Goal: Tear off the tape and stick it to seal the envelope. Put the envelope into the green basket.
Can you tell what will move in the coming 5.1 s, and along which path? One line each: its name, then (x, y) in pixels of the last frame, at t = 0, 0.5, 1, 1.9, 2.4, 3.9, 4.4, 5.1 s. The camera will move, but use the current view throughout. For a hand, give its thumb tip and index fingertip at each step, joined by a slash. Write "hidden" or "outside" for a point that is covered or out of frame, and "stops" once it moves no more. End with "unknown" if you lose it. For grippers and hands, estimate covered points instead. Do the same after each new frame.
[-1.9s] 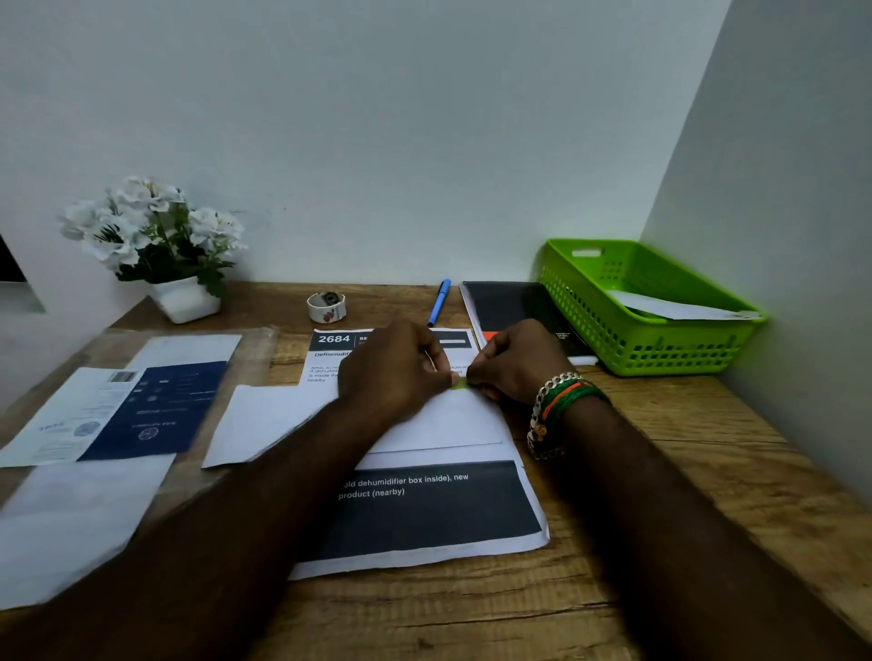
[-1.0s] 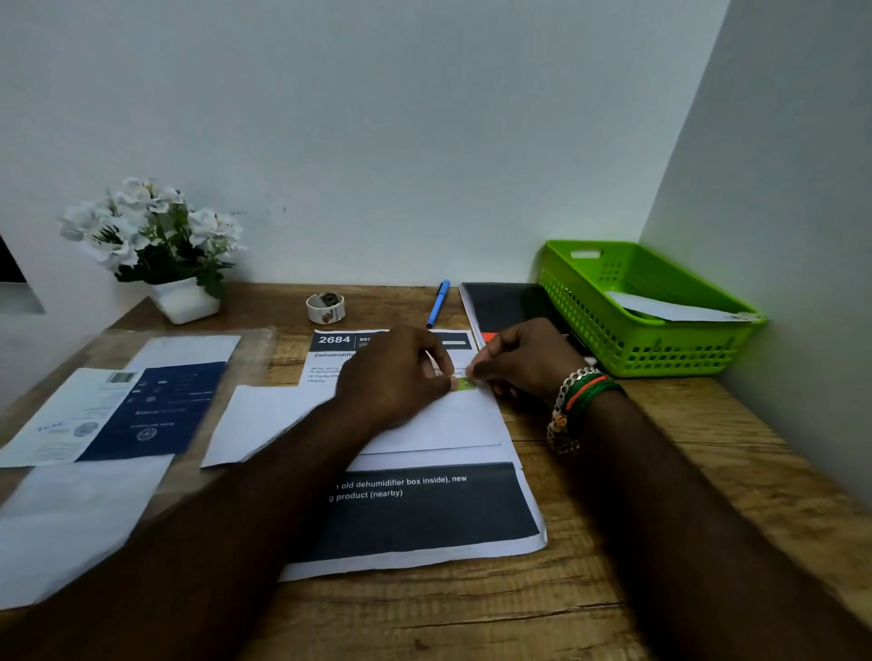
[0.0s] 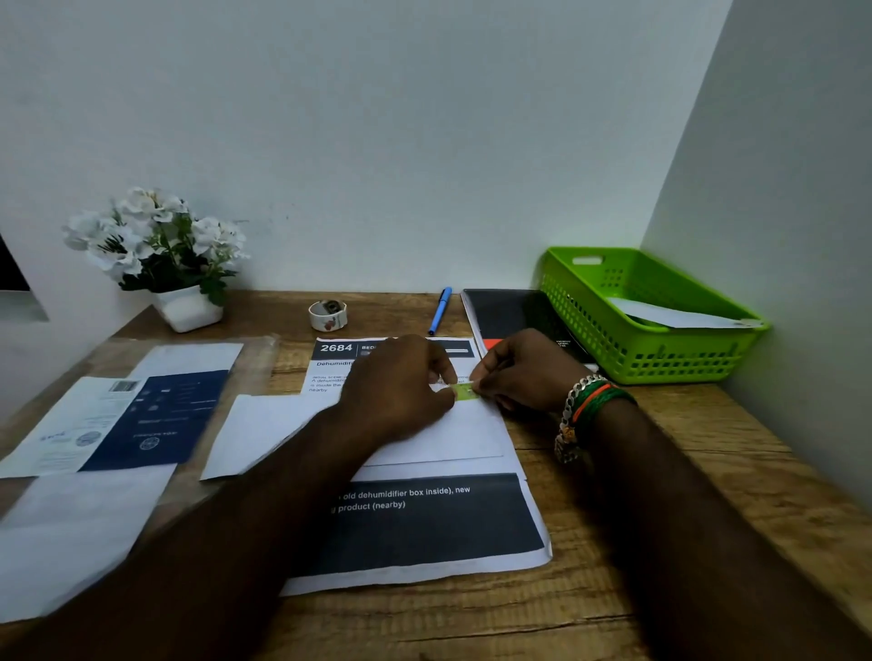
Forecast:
white envelope with green stamp: (388, 447) (386, 440) (386, 437) (371, 393) (406, 336) (657, 307) (655, 305) (671, 308)
printed paper sheet: (422, 488) (422, 488) (422, 488) (422, 488) (422, 488) (422, 488) (422, 488) (412, 423)
left hand: (451, 386)/(449, 378) (459, 365)/(446, 376) (454, 370)/(448, 375) (410, 336)/(393, 346) (306, 303)/(292, 302) (686, 325)/(672, 317) (653, 326)/(661, 288) (357, 354)/(342, 310)
right hand: (480, 387)/(480, 389) (475, 371)/(475, 374) (477, 377)/(473, 375) (474, 346)/(477, 358) (493, 339)/(485, 332) (721, 327)/(719, 353) (737, 309)/(724, 359) (466, 338)/(473, 310)

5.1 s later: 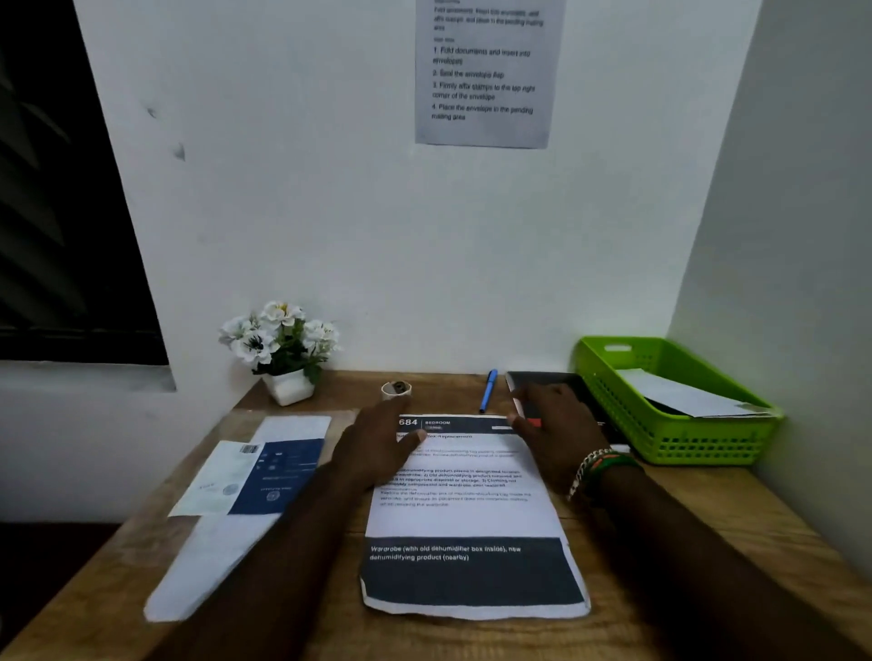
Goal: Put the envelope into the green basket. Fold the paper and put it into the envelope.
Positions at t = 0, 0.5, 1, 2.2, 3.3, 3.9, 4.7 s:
printed paper sheet: (466, 491) (463, 497) (466, 491) (463, 517) (466, 516) (476, 504) (464, 461)
left hand: (422, 429)/(410, 392) (432, 441)/(415, 407) (433, 443)/(416, 386) (435, 456)/(420, 441) (475, 470)/(459, 424) (431, 423)/(420, 425) (408, 409)/(415, 402)
right hand: (512, 419)/(516, 395) (496, 444)/(505, 418) (514, 440)/(513, 410) (493, 457)/(490, 452) (486, 461)/(485, 445) (498, 432)/(503, 425) (524, 408)/(522, 403)

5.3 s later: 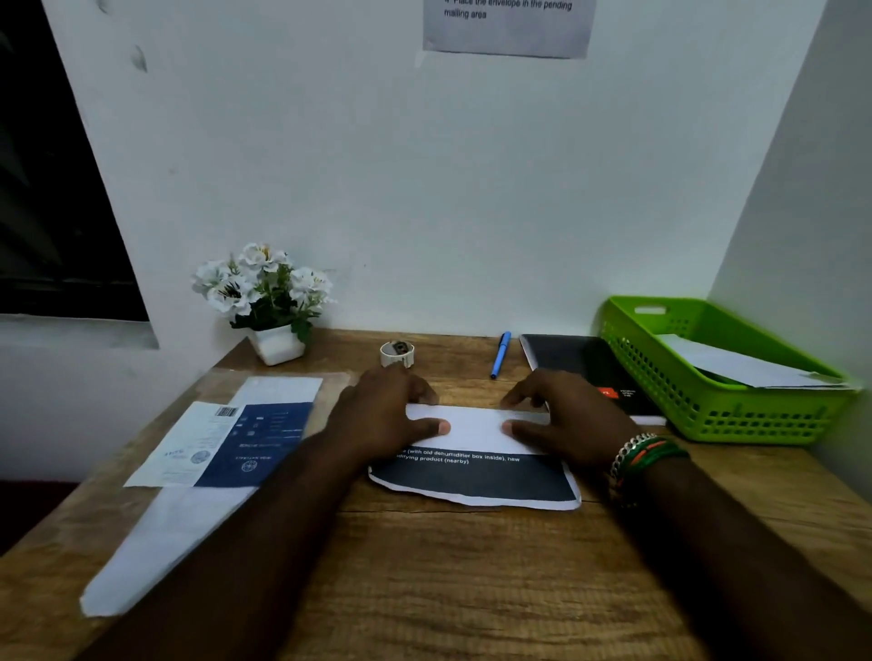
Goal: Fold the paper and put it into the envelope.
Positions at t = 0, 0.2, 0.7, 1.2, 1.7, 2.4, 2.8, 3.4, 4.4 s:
printed paper sheet: (474, 452) (474, 450) (468, 460) (469, 450) (478, 451) (476, 448) (476, 452) (483, 429) (476, 438)
left hand: (450, 423)/(435, 400) (449, 423)/(434, 402) (454, 427)/(465, 408) (454, 422)/(432, 397) (454, 433)/(430, 412) (452, 429)/(429, 399) (460, 393)/(456, 381) (421, 368)/(419, 370) (461, 441)/(442, 432)
right hand: (507, 424)/(505, 406) (503, 429)/(501, 405) (478, 425)/(466, 410) (482, 436)/(483, 415) (529, 424)/(537, 414) (505, 431)/(516, 401) (501, 394)/(511, 388) (524, 372)/(530, 371) (525, 458)/(518, 449)

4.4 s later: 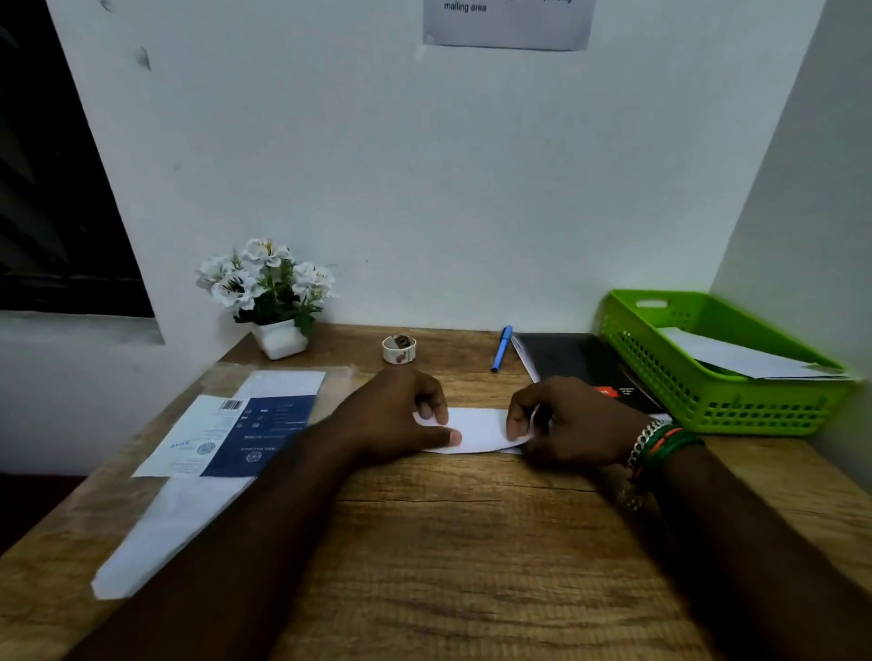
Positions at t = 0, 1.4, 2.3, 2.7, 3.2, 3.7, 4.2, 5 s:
printed paper sheet: (477, 429) (483, 438) (466, 429) (461, 436) (470, 446) stops
left hand: (462, 433)/(443, 424) (486, 399)/(472, 393) (420, 404)/(418, 401) (424, 407)/(416, 410) (148, 482)/(195, 469) (133, 487)/(189, 467) (192, 520)/(202, 469) (177, 480)/(196, 474)
right hand: (526, 449)/(519, 440) (491, 397)/(493, 405) (537, 407)/(537, 406) (515, 430)/(511, 433) (270, 584)/(217, 551) (228, 546)/(204, 537) (257, 501)/(226, 510) (208, 536)/(208, 516)

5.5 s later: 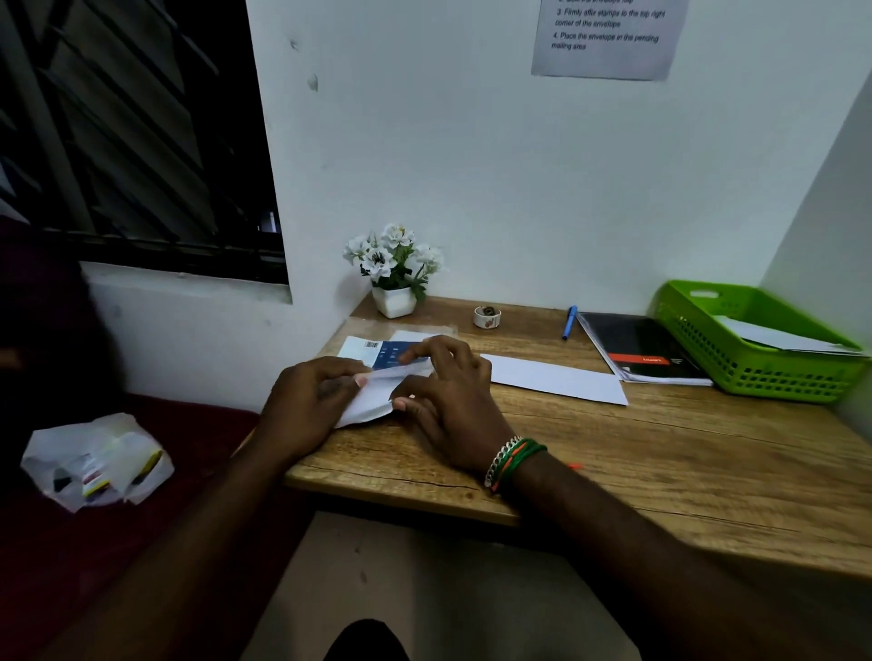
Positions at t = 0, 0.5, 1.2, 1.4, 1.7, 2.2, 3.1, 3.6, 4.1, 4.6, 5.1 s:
printed paper sheet: (553, 379) (553, 379) (553, 379) (553, 379) (553, 379) (553, 379) (553, 379) (553, 379) (553, 379) (579, 382) (633, 312)
plain white envelope: (377, 388) (372, 380) (457, 349) (471, 345) (486, 358) (490, 359) (488, 361) (494, 366) (474, 357) (467, 349) (455, 344)
left hand: (361, 377)/(367, 366) (305, 337)/(353, 356) (516, 299)/(516, 278) (523, 316)/(526, 302) (565, 361)/(537, 320) (552, 386)/(544, 318) (551, 395)/(550, 312) (571, 407)/(567, 317) (553, 394)/(528, 315) (544, 385)/(519, 312) (535, 373)/(507, 299)
right hand: (395, 397)/(395, 401) (435, 373)/(429, 384) (555, 331)/(557, 317) (568, 333)/(569, 349) (577, 347)/(578, 357) (580, 350)/(577, 352) (576, 361)/(570, 352) (569, 362)/(562, 351) (592, 372)/(596, 359) (605, 388)/(611, 377) (678, 316)/(686, 309)

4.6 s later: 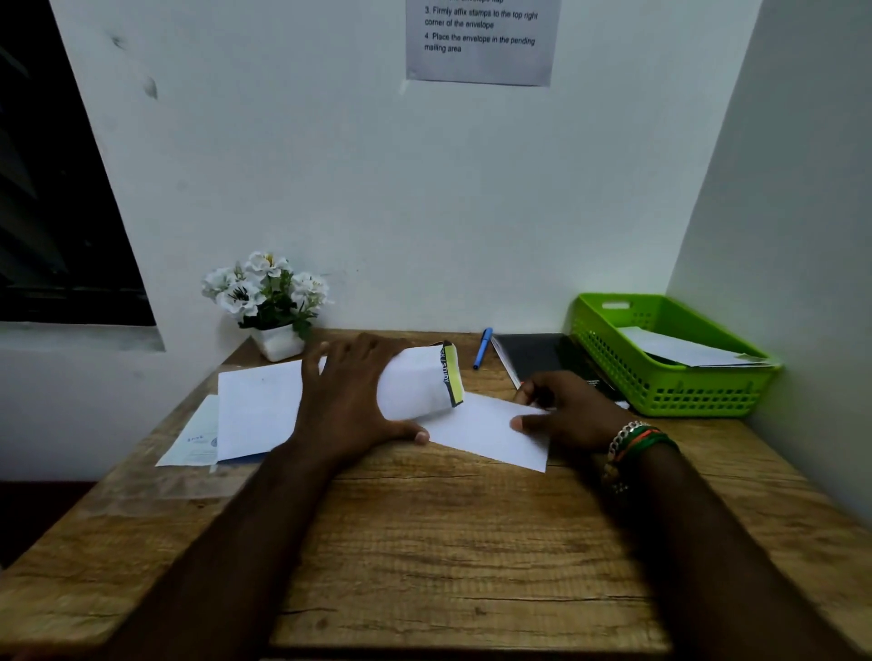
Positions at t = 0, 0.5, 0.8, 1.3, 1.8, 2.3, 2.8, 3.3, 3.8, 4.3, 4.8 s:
printed paper sheet: (480, 427) (523, 341) (520, 344) (500, 386) hidden hidden hidden hidden hidden hidden hidden
plain white envelope: (341, 401) (328, 395) (324, 394) (358, 407) (367, 412) (365, 410) (367, 410) (384, 398) (446, 230) (408, 407) (403, 432)
left hand: (436, 437)/(407, 347) (428, 421)/(393, 333) (424, 416)/(386, 332) (454, 445)/(428, 349) (467, 443)/(441, 344) (464, 433)/(430, 337) (466, 432)/(434, 379) (486, 418)/(452, 364) (478, 222)/(461, 263) (311, 368)/(309, 382) (319, 419)/(287, 400)
right hand: (515, 426)/(519, 412) (582, 337)/(588, 330) (579, 339)/(587, 332) (533, 364)/(535, 356) (485, 385)/(482, 384) (483, 363)/(487, 365) (474, 388)/(486, 384) (491, 379)/(497, 359) (456, 296)/(469, 266) (508, 439)/(504, 435) (494, 441)/(514, 439)

